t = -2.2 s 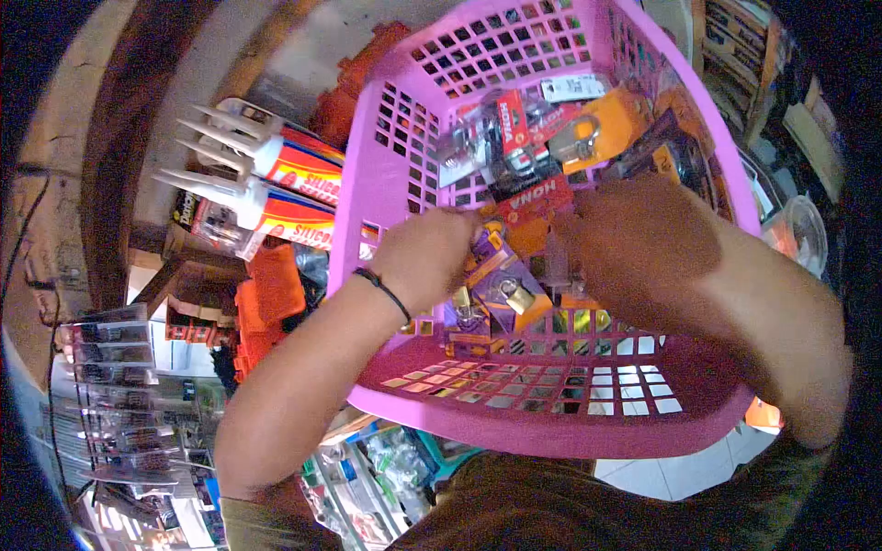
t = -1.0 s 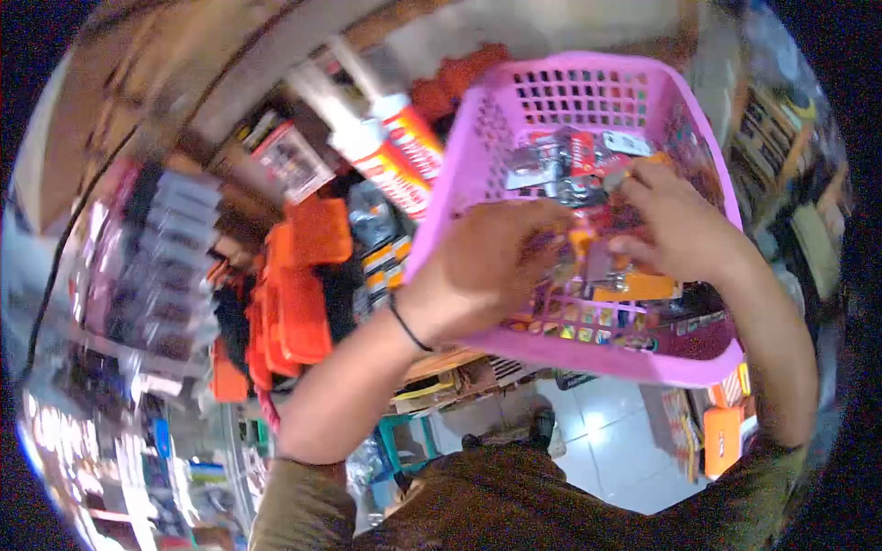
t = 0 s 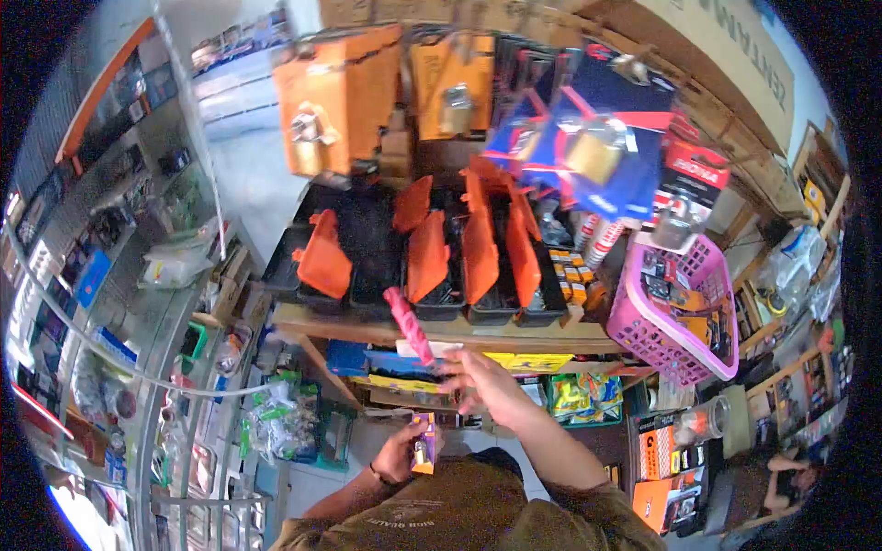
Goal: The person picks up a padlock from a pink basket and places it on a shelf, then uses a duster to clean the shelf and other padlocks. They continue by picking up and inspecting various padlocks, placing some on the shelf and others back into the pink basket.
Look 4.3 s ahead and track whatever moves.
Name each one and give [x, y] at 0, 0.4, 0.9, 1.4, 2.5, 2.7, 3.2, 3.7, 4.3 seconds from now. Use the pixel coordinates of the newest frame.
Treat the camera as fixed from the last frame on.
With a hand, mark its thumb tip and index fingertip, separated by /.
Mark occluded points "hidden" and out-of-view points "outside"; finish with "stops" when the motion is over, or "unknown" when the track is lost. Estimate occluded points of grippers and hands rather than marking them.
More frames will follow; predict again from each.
purple carded padlock: [425, 442] [382, 435] [379, 349] hidden [376, 306] [377, 322] [379, 313] [393, 309] [389, 286]
black feather duster with pink handle: [383, 269] [368, 247] [383, 408] [443, 355] [440, 391] [472, 376] [474, 363] [495, 359] [426, 380]
left hand: [422, 424]/[432, 425] [358, 412]/[386, 401] [352, 321]/[392, 304] [323, 312]/[380, 289] [334, 294]/[406, 281] [336, 293]/[404, 284] [335, 283]/[405, 264] [345, 280]/[429, 271] [339, 264]/[417, 257]
right hand: [464, 352]/[445, 357] [394, 309]/[372, 326] [489, 468]/[489, 462] [495, 460]/[503, 466] [502, 483]/[508, 486] [503, 482]/[507, 483] [502, 477]/[509, 481] [509, 477]/[513, 484] [494, 475]/[500, 480]

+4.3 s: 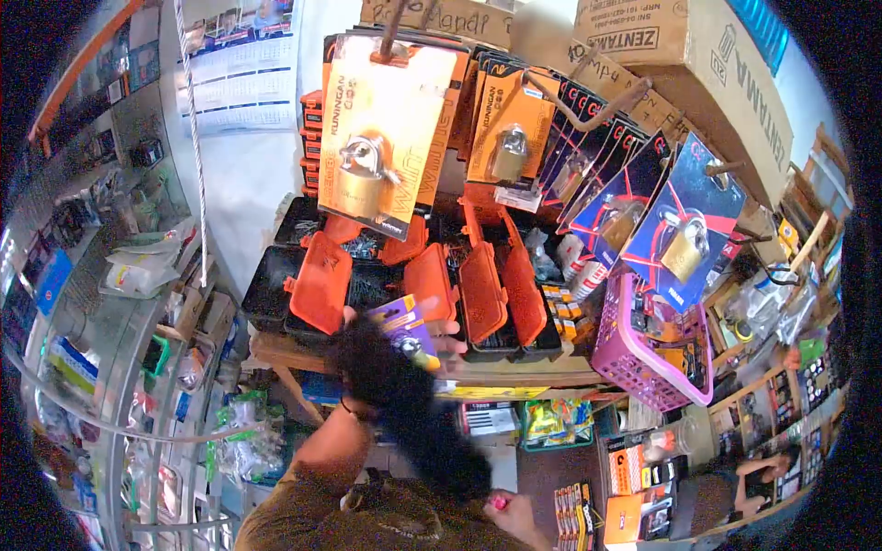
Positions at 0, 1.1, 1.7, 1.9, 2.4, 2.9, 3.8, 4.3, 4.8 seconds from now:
purple carded padlock: [407, 335] [372, 326] [372, 343] [372, 349] [374, 357] [359, 355] [348, 368] [349, 365] [355, 361]
black feather duster with pink handle: [413, 413] [445, 380] [442, 392] [463, 384] [453, 388] [400, 435] [436, 378] [445, 386] [410, 396]
left hand: [346, 305]/[440, 305] [339, 299]/[414, 289] [339, 304]/[419, 290] [321, 321]/[390, 296] [352, 322]/[398, 299] [334, 352]/[386, 334] [293, 341]/[361, 300] [308, 336]/[372, 300] [300, 345]/[374, 312]
right hand: [488, 504]/[493, 509] [497, 494]/[512, 504] [490, 508]/[508, 516] [492, 505]/[509, 515] [498, 505]/[510, 512] [508, 506]/[526, 513] [488, 491]/[501, 501] [494, 494]/[512, 496] [482, 494]/[491, 499]

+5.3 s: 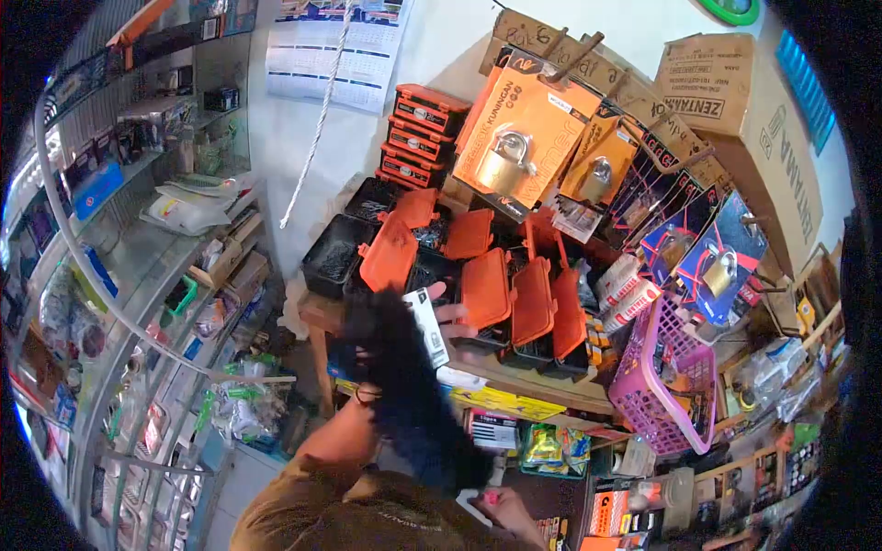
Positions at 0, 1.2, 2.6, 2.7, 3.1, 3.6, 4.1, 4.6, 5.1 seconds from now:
purple carded padlock: [426, 328] hidden [547, 312] [600, 261] [641, 175] [633, 182] [598, 172] [606, 158] [606, 158]
black feather duster with pink handle: [411, 393] [425, 366] [710, 406] stops
left hand: [376, 295]/[444, 287] [356, 294]/[422, 273] [591, 299]/[576, 265] [674, 244]/[659, 208] [708, 146]/[677, 113] [709, 148]/[686, 140] [637, 199]/[612, 165] [607, 379]/[611, 348] [662, 432]/[672, 411]
right hand: [471, 497]/[483, 507] [471, 489]/[482, 493] [548, 374]/[547, 337] [600, 340]/[584, 306] [683, 252]/[645, 234] [660, 234]/[627, 229] [602, 212]/[576, 226] [590, 236]/[558, 258] [691, 418]/[688, 420]

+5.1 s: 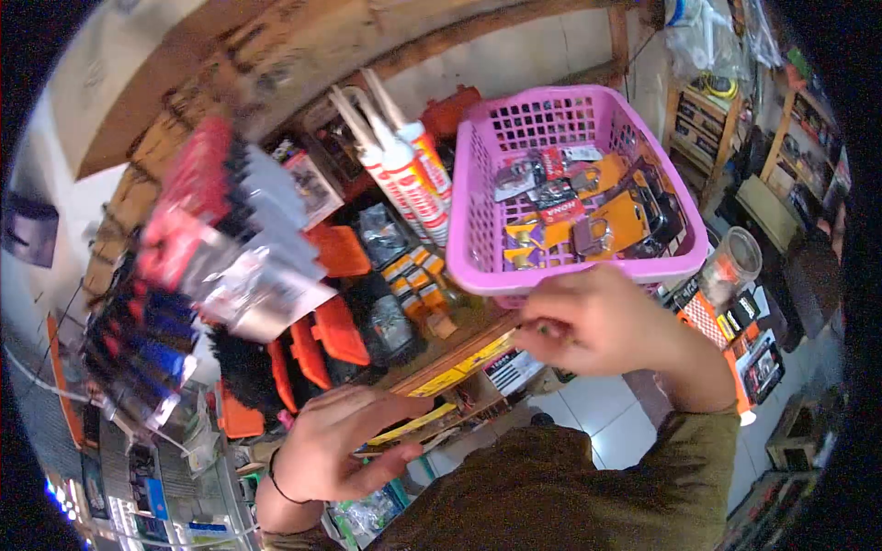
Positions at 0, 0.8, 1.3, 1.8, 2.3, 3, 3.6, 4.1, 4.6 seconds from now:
purple carded padlock: [525, 242] [538, 240] [534, 226] [548, 176] [399, 508] [315, 520] [238, 511] [269, 503] [265, 503]
black feather duster with pink handle: [248, 372] [248, 372] [248, 372] [248, 372] [248, 372] [256, 378] [360, 432] [379, 414] [395, 415]
left hand: [415, 450]/[419, 406] [528, 254]/[533, 251] [517, 250]/[519, 248] [532, 230]/[525, 216] [389, 474]/[426, 453] [304, 513]/[322, 496] [246, 507]/[237, 474] [255, 497]/[258, 454] [255, 502]/[258, 456]
right hand: [524, 347]/[547, 329] [593, 252]/[582, 245] [590, 268]/[583, 262] [580, 173]/[577, 152] [408, 463]/[404, 452] [286, 435]/[293, 451] [466, 478]/[471, 476] [480, 469]/[495, 465] [500, 466]/[511, 465]

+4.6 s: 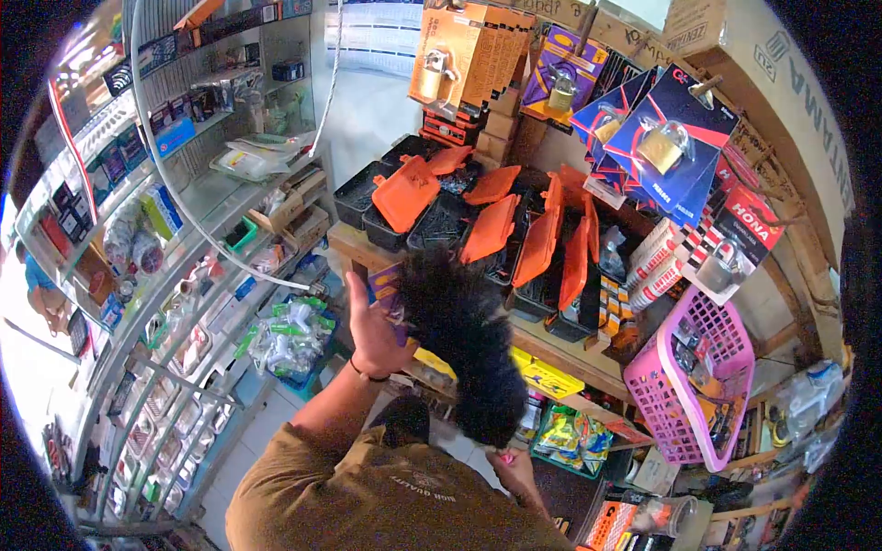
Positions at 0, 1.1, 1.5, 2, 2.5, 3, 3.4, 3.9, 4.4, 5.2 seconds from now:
purple carded padlock: [389, 296] [401, 294] [400, 286] [403, 293] [405, 299] [408, 305] [429, 289] [426, 295] [432, 298] [441, 305]
black feather duster with pink handle: [466, 344] [467, 342] [409, 374] [427, 360] [440, 362] [469, 345] [420, 370] [418, 377] [431, 377] [441, 359]
left hand: [339, 273]/[424, 254] [366, 259]/[436, 253] [351, 259]/[432, 251] [360, 263]/[436, 256] [367, 256]/[443, 248] [370, 263]/[442, 255] [382, 264]/[462, 271] [383, 267]/[454, 271] [415, 270]/[440, 266] [365, 274]/[455, 280]

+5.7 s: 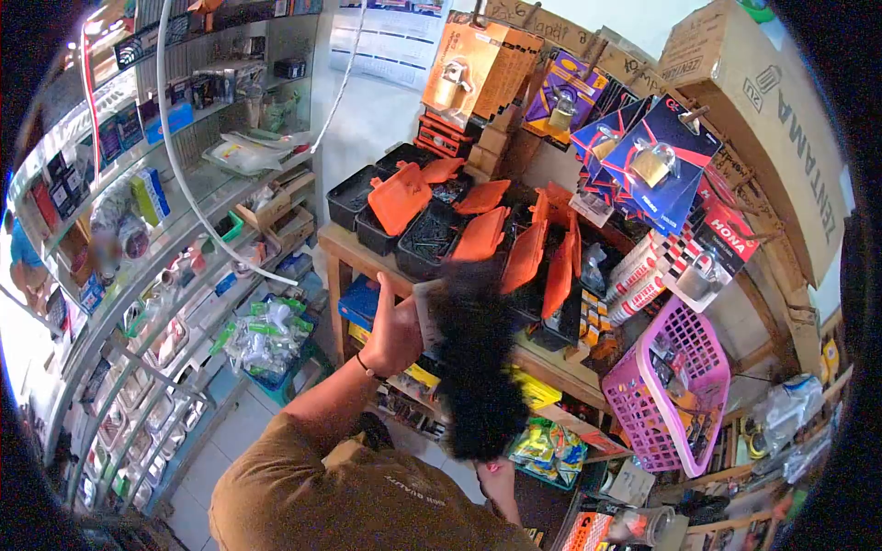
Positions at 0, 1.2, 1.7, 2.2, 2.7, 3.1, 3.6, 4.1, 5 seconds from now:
purple carded padlock: [429, 314] hidden [444, 290] [355, 251] [335, 268] [446, 208] [586, 75] [563, 113] [569, 108]
black feather duster with pink handle: [475, 361] [441, 357] [427, 347] [458, 256] [429, 201] stops
left hand: [380, 271]/[453, 281] [389, 268]/[467, 278] [382, 257]/[457, 264] [320, 230]/[368, 226] [326, 254]/[345, 240] [438, 209]/[441, 145] [603, 63]/[581, 13] [562, 139]/[550, 75] [399, 280]/[407, 261]
right hand: [475, 461]/[482, 472] [470, 460]/[474, 461] [470, 448]/[481, 451] [455, 401]/[462, 413] [456, 282]/[434, 285] [470, 270]/[479, 252] [587, 109]/[564, 123] [561, 151]/[544, 151] [569, 137]/[541, 147]

